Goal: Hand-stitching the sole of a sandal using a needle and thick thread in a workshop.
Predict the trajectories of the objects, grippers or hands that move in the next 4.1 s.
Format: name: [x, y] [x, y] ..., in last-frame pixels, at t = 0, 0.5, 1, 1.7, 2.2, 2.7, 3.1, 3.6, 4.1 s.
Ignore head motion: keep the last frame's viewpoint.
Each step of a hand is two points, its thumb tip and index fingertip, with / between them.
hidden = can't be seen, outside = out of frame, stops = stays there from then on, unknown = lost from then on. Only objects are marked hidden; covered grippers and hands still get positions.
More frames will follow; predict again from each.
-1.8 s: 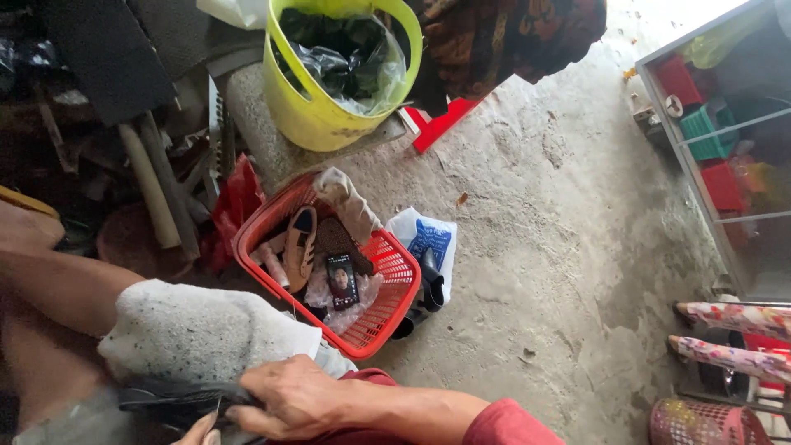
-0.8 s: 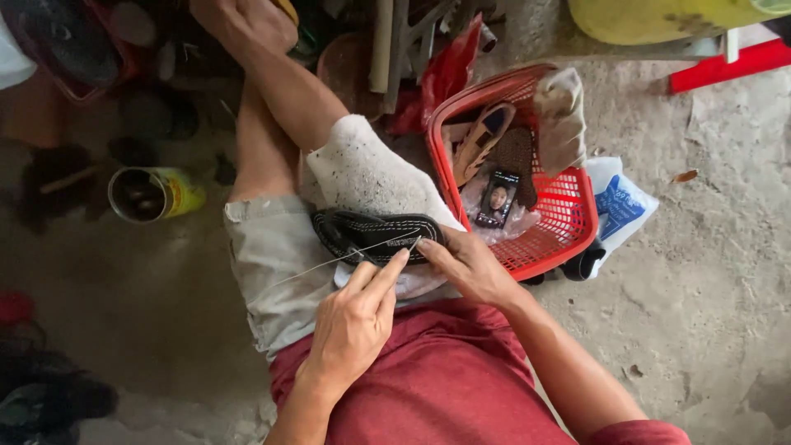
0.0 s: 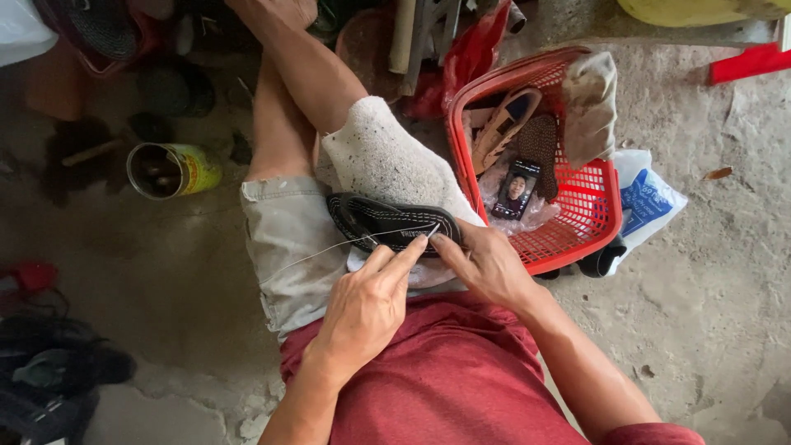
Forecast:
black sandal with white stitching: [393, 226] [389, 236] [389, 241] [372, 318] [342, 339] outside [361, 403] [328, 298] [329, 252]
stitching awl needle: [430, 234] [410, 256] [410, 265] hidden hidden hidden hidden hidden hidden
thick white thread: [352, 242] [339, 246] [351, 255] [377, 317] [404, 380] [449, 351] [365, 383] [346, 327] [328, 270]
left hand: [405, 267]/[432, 239] [383, 292]/[412, 252] [379, 296]/[407, 262] [372, 359]/[372, 351] [318, 347]/[323, 340] outside outside/[324, 442] [313, 320]/[320, 309] [315, 252]/[319, 254]
right hand: [433, 240]/[444, 251] [418, 266]/[430, 265] [413, 272]/[430, 270] [404, 347]/[414, 344] [517, 369]/[481, 337] [515, 340]/[525, 321] [398, 405]/[384, 374] [366, 312]/[343, 284] [382, 277]/[385, 283]

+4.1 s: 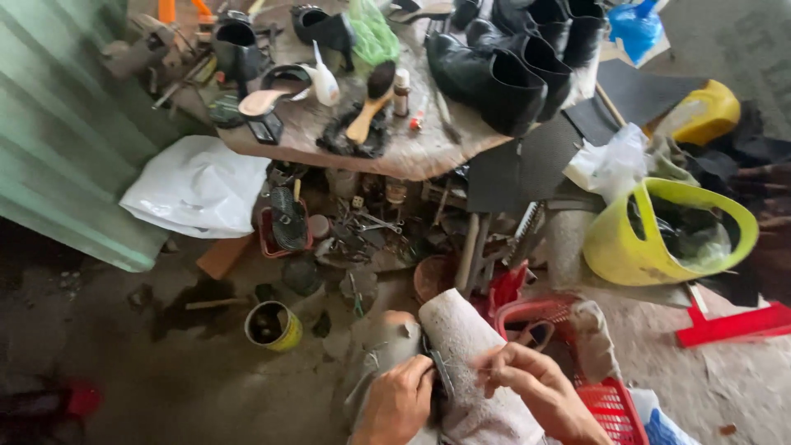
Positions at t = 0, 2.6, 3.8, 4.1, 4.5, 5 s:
black sandal with white stitching: [439, 375] [477, 360] [479, 356] [481, 353] [481, 370] [461, 371]
stitching awl needle: hidden hidden [507, 363] [488, 359] [481, 369] [473, 379]
thick white thread: [460, 365] [476, 358] [497, 357] [485, 348] [472, 367] [399, 392]
left hand: [430, 372]/[430, 376] [450, 372]/[453, 377] [510, 373]/[496, 393] [490, 363]/[483, 358] [446, 388]/[433, 415] [213, 438]/outside
right hand: [498, 370]/[496, 380] [494, 374]/[484, 358] [497, 370]/[498, 370] [499, 364]/[506, 369] [484, 379]/[501, 383] [551, 336]/[555, 325]

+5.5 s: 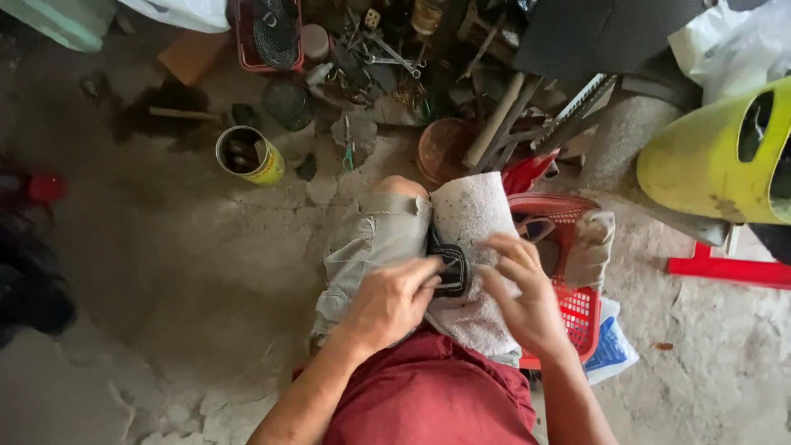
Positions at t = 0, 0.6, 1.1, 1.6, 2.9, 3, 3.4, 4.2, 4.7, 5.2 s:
black sandal with white stitching: [447, 266] [458, 265] [494, 278] [484, 261] [470, 261] [466, 261] [464, 261] [444, 252] [446, 250] [431, 252]
stitching awl needle: [442, 286] [463, 301] [481, 277] [500, 252] [492, 243] [487, 241] [482, 236] hidden hidden hidden
thick white thread: [366, 266] [366, 266] [473, 262] [405, 254] hidden hidden hidden [458, 247] [472, 243] [479, 216]
left hand: [438, 283]/[447, 266] [463, 283]/[481, 273] [457, 278]/[471, 253] [479, 276]/[498, 252] [461, 253]/[492, 244] [455, 252]/[486, 242] [454, 245]/[484, 237] [429, 237]/[436, 239] [435, 232]/[435, 237] [417, 228]/[416, 242]
right hand: [485, 271]/[479, 272] [477, 294]/[495, 305] [511, 286]/[515, 297] [508, 262]/[504, 261] [484, 264]/[489, 272] [481, 261]/[483, 270] [476, 260]/[482, 266] [498, 244]/[505, 227] [526, 253]/[512, 251] [545, 287]/[549, 284]

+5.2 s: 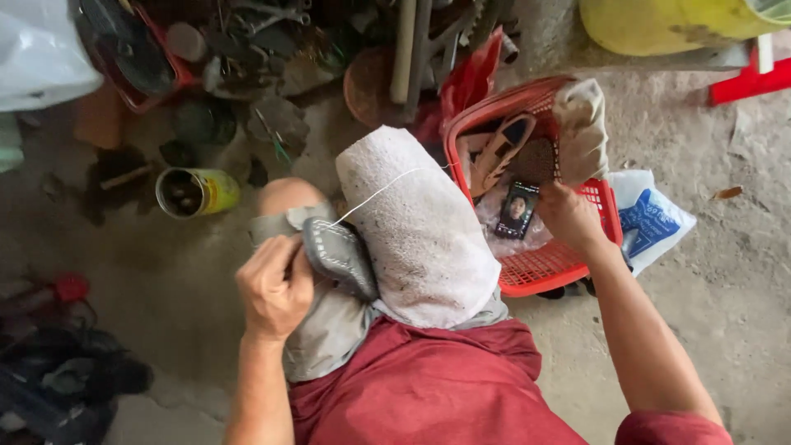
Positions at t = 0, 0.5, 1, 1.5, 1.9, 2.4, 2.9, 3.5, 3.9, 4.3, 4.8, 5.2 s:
black sandal with white stitching: [339, 257] [339, 256] [336, 251] [333, 254] [330, 255] [327, 253] [321, 264] [326, 252] [337, 262] [335, 261] [323, 257] [320, 265]
thick white thread: [386, 187] [386, 187] [386, 187] [386, 187] [386, 187] [386, 187] [386, 187] [411, 228] [412, 212] stops
left hand: [307, 242]/[314, 256] [310, 247]/[303, 263] [307, 239]/[295, 264] [299, 237]/[299, 263] [297, 238]/[298, 262] [294, 236]/[297, 257] [293, 251]/[294, 260] [305, 246]/[311, 248] [310, 254]/[316, 251] [315, 260]/[316, 251] [302, 267]/[296, 273] [288, 263]/[278, 281]
right hand: [534, 205]/[541, 197] [517, 224]/[539, 181] [543, 207]/[535, 186] [549, 212]/[542, 189] [550, 221]/[547, 195] [509, 172]/[507, 161] [327, 242]/[314, 222] [338, 288]/[329, 284] [348, 237]/[328, 228] [354, 249]/[324, 228] [345, 250]/[331, 232] [341, 254]/[317, 233]

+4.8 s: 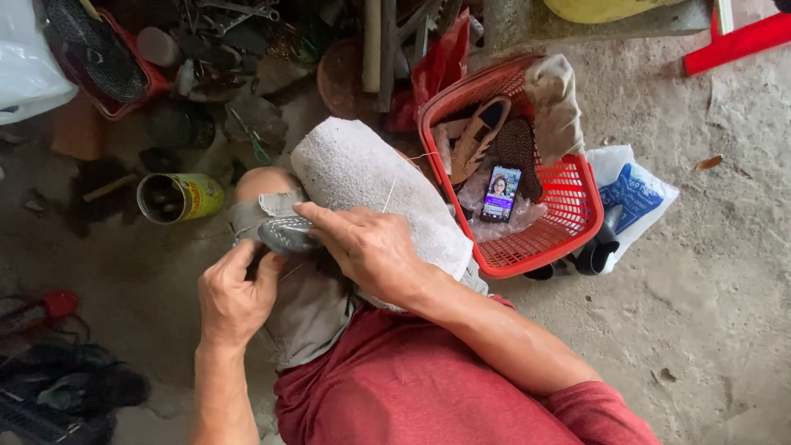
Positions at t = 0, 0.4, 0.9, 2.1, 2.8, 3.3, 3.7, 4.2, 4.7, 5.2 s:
black sandal with white stitching: [294, 236] [290, 242] [322, 242] [321, 239] [320, 240] [321, 239] [323, 234] [303, 241] [331, 241] [353, 220]
stitching awl needle: hidden [280, 279] [294, 269] [295, 268] [289, 269] [290, 268] [298, 264] [291, 272] [306, 270] [346, 219]
thick white thread: [389, 195] [387, 196] [340, 204] [363, 212] [364, 213] [365, 212] [365, 206] [291, 256] [322, 228] [343, 197]
left hand: [279, 251]/[274, 259] [265, 249]/[258, 270] [241, 260]/[276, 281] [288, 234]/[290, 231] [286, 234]/[288, 230] [286, 232]/[287, 229] [289, 227]/[289, 222] [281, 284]/[288, 282] [308, 251]/[307, 277] [331, 215]/[329, 209]
right hand: [316, 228]/[300, 209] [311, 230]/[283, 210] [380, 195]/[368, 183] [504, 200]/[520, 168] [517, 181]/[521, 172] [523, 194]/[524, 170] [492, 180]/[497, 169] [299, 267]/[292, 201] [343, 225]/[340, 195] [374, 212]/[363, 194]

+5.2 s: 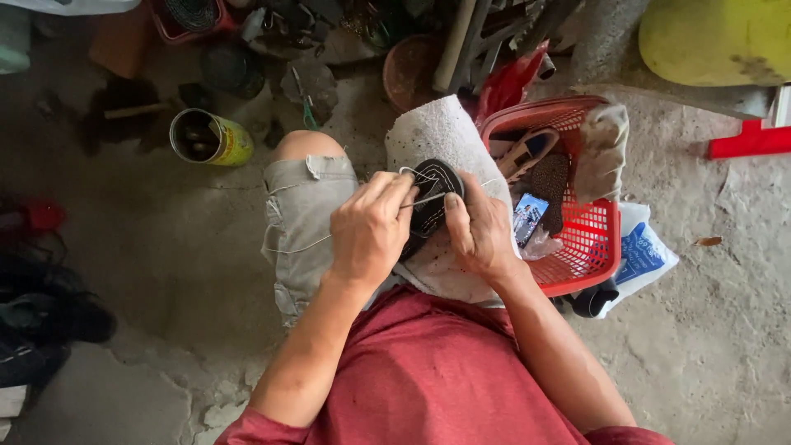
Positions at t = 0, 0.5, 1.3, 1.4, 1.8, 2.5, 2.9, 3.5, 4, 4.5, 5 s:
black sandal with white stitching: [430, 201] [416, 212] [405, 214] [405, 214] [405, 214] [410, 212] [412, 210] [429, 210] [432, 201] [432, 199] [417, 202]
stitching awl needle: [426, 199] [108, 310] [369, 231] [365, 230] [375, 221] [406, 204] [412, 204] [395, 202] [456, 183] [458, 181] [435, 182]
thick white thread: [412, 179] [319, 234] [443, 179] [442, 180] [422, 198] [484, 196] [496, 199] [426, 190] [405, 190] [408, 186] [400, 185]
left hand: [413, 191]/[412, 185] [195, 307]/[212, 315] [381, 224]/[377, 185] [378, 226]/[382, 206] [375, 220]/[388, 208] [388, 220]/[406, 203] [395, 225]/[410, 209] [366, 244]/[375, 213] [422, 218]/[454, 191] [424, 211]/[456, 183] [398, 201]/[432, 184]
right hand: [451, 200]/[440, 180] [424, 213]/[425, 189] [506, 177]/[500, 163] [487, 185]/[489, 166] [445, 209]/[434, 227] [407, 226]/[431, 239] [413, 227]/[431, 228] [457, 209]/[469, 224] [464, 205]/[463, 208] [464, 204]/[464, 208] [432, 205]/[449, 206]

